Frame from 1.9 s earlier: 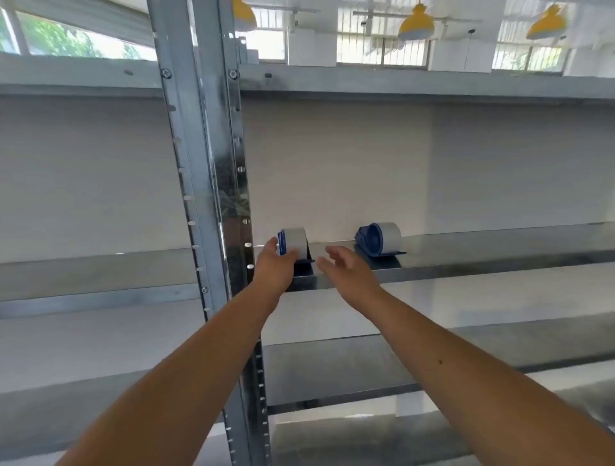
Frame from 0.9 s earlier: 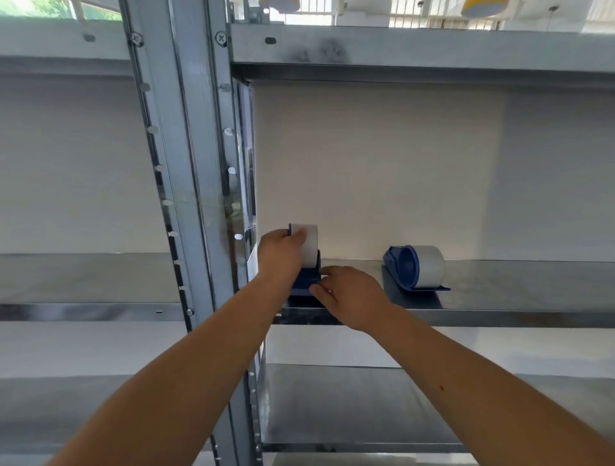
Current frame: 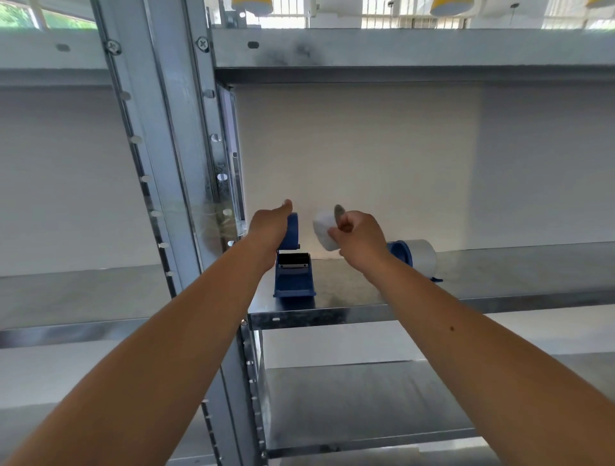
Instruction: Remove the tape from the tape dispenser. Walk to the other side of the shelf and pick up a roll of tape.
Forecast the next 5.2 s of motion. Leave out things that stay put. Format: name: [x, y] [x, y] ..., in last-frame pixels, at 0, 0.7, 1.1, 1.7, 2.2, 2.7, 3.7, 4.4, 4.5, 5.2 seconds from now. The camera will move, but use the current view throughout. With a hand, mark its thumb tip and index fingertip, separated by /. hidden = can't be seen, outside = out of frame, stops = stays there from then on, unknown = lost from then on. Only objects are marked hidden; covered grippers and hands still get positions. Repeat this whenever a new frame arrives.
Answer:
white tape roll: [329, 228] [340, 271] [336, 271] [346, 274] stops
left hand: [291, 198]/[287, 218] [285, 217]/[281, 225] [295, 217]/[288, 227] [306, 192]/[290, 178] [473, 207]/[473, 192] outside unknown
right hand: [329, 228]/[332, 232] [329, 255]/[331, 246] [324, 259]/[327, 256] [333, 203]/[340, 189] [547, 217]/[545, 199] outside unknown

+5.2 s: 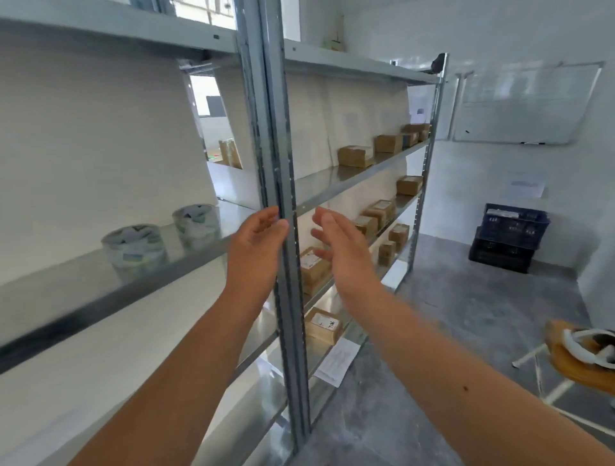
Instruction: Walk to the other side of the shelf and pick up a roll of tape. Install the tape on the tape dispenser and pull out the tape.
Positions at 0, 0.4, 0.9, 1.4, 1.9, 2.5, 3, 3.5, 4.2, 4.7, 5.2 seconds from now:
clear tape roll with printed label: [135, 246] [135, 246] [135, 246] [144, 242] [158, 226] outside hidden hidden hidden hidden hidden
left hand: [284, 221]/[282, 207] [194, 213]/[190, 199] [151, 210]/[151, 215] [155, 232]/[149, 242] [145, 199]/[165, 211] outside unknown
right hand: [325, 217]/[311, 211] [232, 200]/[220, 200] [188, 188]/[178, 189] [198, 192]/[185, 194] [183, 179]/[158, 205] outside unknown

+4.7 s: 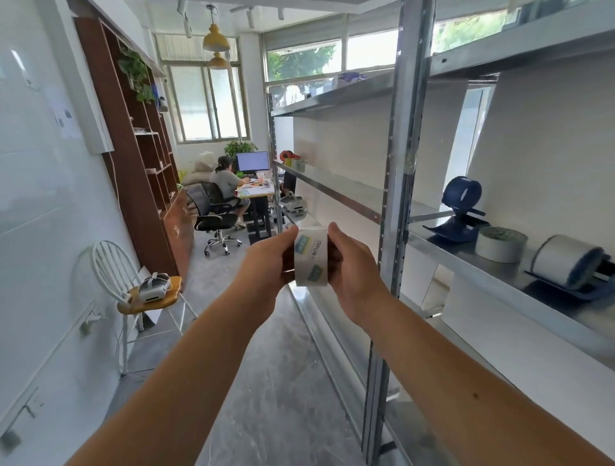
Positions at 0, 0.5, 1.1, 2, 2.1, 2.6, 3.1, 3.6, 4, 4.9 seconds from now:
blue tape dispenser: [459, 211] [459, 211] [459, 211] [459, 214] [458, 214] [458, 227] [460, 227] [459, 196] [468, 172] [482, 173]
clear tape roll with printed label: [311, 256] [344, 213] [434, 204] [465, 195] [465, 195] [460, 190] [459, 190] [447, 185] [442, 188] [450, 191]
left hand: [294, 230]/[310, 242] [336, 192]/[346, 204] [431, 183]/[438, 195] [449, 178]/[450, 184] [449, 179]/[451, 181] [453, 182]/[463, 191] [457, 184]/[460, 187] [457, 166]/[465, 176] [449, 181]/[448, 196] [458, 201]/[454, 204]
right hand: [331, 225]/[311, 236] [357, 192]/[349, 200] [453, 189]/[447, 190] [489, 184]/[473, 191] [488, 184]/[473, 193] [482, 180]/[466, 185] [478, 182]/[464, 189] [456, 197]/[448, 193] [460, 181]/[452, 191] [456, 188]/[450, 192]

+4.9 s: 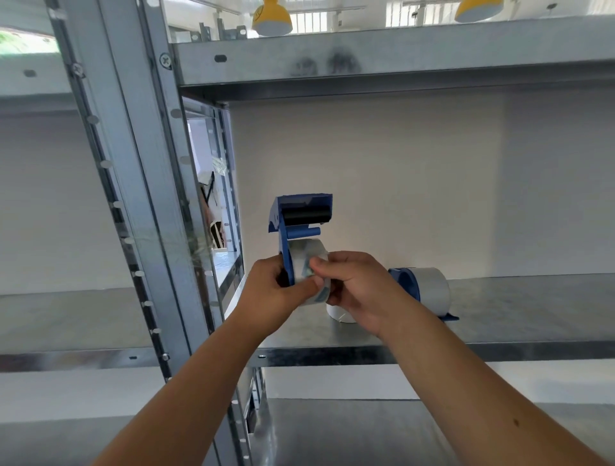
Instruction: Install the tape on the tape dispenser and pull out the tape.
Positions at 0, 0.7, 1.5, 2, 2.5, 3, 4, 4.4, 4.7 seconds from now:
blue tape dispenser: [298, 229] [298, 231] [287, 238] [289, 237] [299, 251] [304, 251] [297, 257] [293, 253] [281, 240]
clear tape roll with printed label: [310, 271] [303, 271] [293, 284] [292, 283] [301, 295] [308, 295] [300, 303] [293, 302] [274, 288]
left hand: [317, 277]/[311, 283] [311, 267]/[315, 268] [304, 276]/[309, 279] [308, 274]/[306, 275] [321, 291]/[304, 283] [327, 288]/[308, 284] [305, 306]/[312, 301] [301, 299]/[314, 290] [282, 285]/[308, 276]
right hand: [307, 263]/[308, 272] [317, 243]/[315, 244] [298, 252]/[300, 254] [316, 239]/[308, 243] [316, 219]/[314, 226] [321, 202]/[321, 212] [323, 179]/[320, 184] [325, 175]/[321, 183] [325, 222]/[322, 222]

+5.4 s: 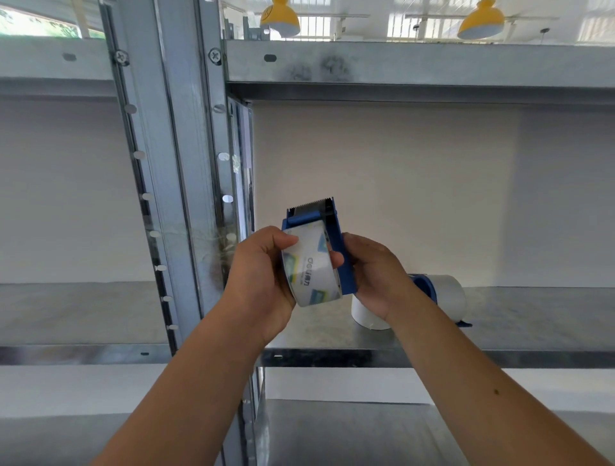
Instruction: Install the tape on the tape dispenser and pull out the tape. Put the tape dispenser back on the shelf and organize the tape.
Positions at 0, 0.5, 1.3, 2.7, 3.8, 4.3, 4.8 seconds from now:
blue tape dispenser: [322, 235] [312, 295] [310, 312] [290, 306] stops
clear tape roll with printed label: [310, 263] [307, 258] [312, 288] [299, 302] stops
blue tape dispenser: [425, 290] [425, 290] [425, 290] [425, 290] [491, 314] [482, 300] [462, 293]
white tape roll: [448, 297] [448, 297] [448, 297] hidden [479, 295] [475, 254] [495, 264]
left hand: [297, 246]/[325, 235] [286, 215]/[296, 242] [295, 255]/[304, 281] [370, 273]/[372, 257] [438, 290]/[441, 312] [436, 227]/[430, 242] [438, 230]/[422, 246]
right hand: [347, 239]/[330, 242] [323, 279]/[310, 282] [328, 302]/[320, 304] [415, 260]/[402, 254] [454, 320]/[454, 282] [454, 269]/[452, 262] [482, 267]/[471, 257]

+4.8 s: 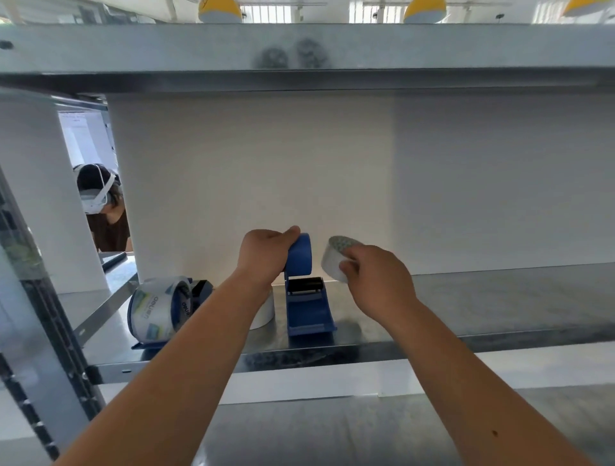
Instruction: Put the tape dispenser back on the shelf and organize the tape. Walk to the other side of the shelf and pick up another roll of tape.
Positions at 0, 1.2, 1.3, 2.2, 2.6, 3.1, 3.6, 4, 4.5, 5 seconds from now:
white tape roll: [340, 258] [376, 288] [376, 288] hidden hidden hidden hidden hidden hidden hidden
left hand: [300, 225]/[290, 242] [410, 263]/[415, 241] [450, 282]/[452, 257] unknown
right hand: [346, 260]/[343, 250] [439, 256]/[437, 240] [479, 277]/[480, 260] unknown

